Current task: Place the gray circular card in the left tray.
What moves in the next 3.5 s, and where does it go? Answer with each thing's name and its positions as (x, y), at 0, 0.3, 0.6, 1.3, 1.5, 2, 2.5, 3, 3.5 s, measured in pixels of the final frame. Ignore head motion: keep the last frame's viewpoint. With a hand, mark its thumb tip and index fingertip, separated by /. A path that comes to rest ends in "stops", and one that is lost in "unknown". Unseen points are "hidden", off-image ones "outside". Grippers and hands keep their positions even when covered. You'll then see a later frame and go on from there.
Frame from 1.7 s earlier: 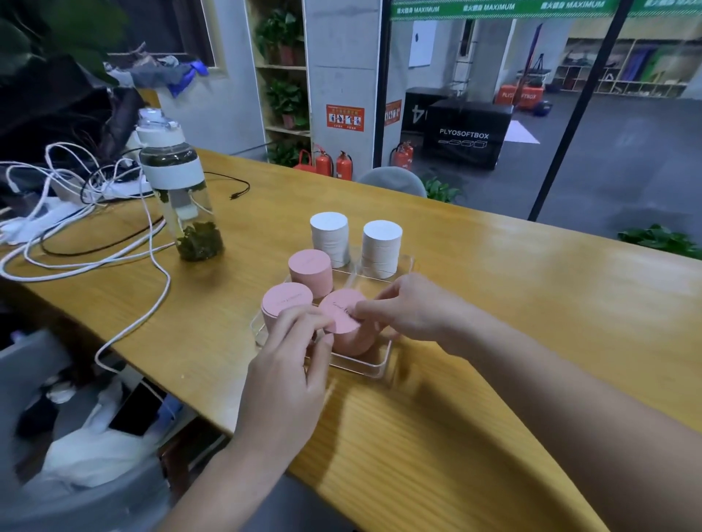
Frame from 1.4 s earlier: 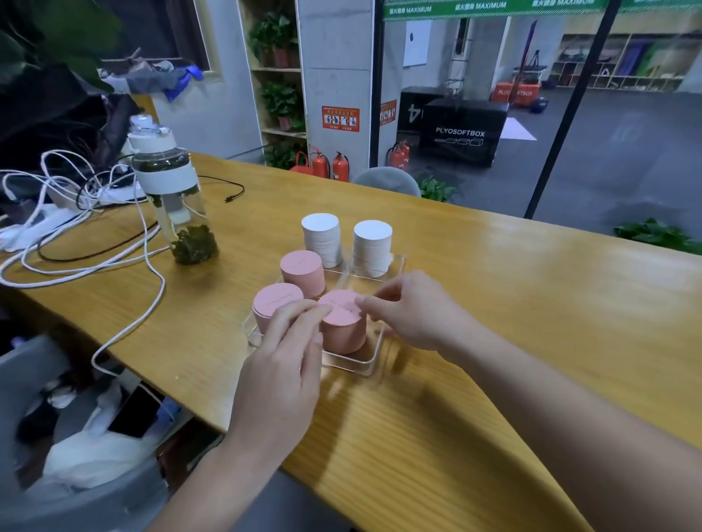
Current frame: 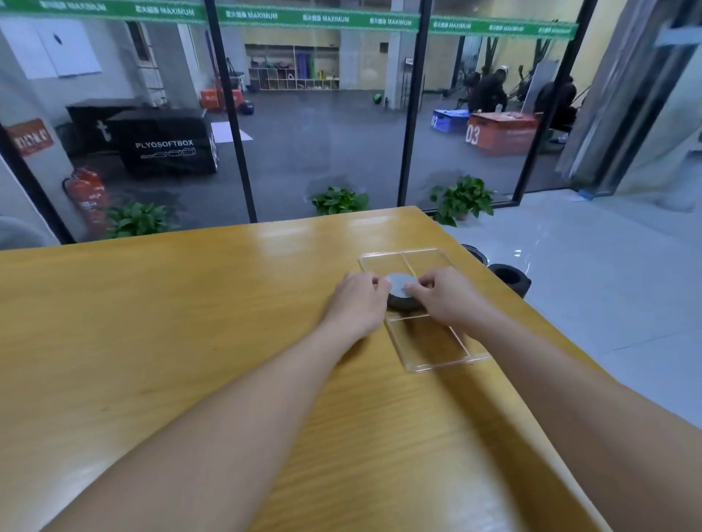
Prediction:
stack of gray circular cards: (401, 291) (401, 292) (399, 291) (190, 403) (182, 406) (173, 415) (40, 450) outside outside
left hand: (385, 277)/(384, 295) (391, 286)/(388, 301) (392, 294)/(382, 285) (176, 425)/(175, 402) (175, 431)/(175, 407) (150, 427)/(170, 413) (8, 460)/(42, 448) outside outside
right hand: (410, 283)/(422, 303) (403, 292)/(422, 299) (398, 302)/(411, 287) (207, 405)/(206, 390) (195, 413)/(199, 394) (198, 409)/(192, 417) (74, 435)/(66, 431) outside outside

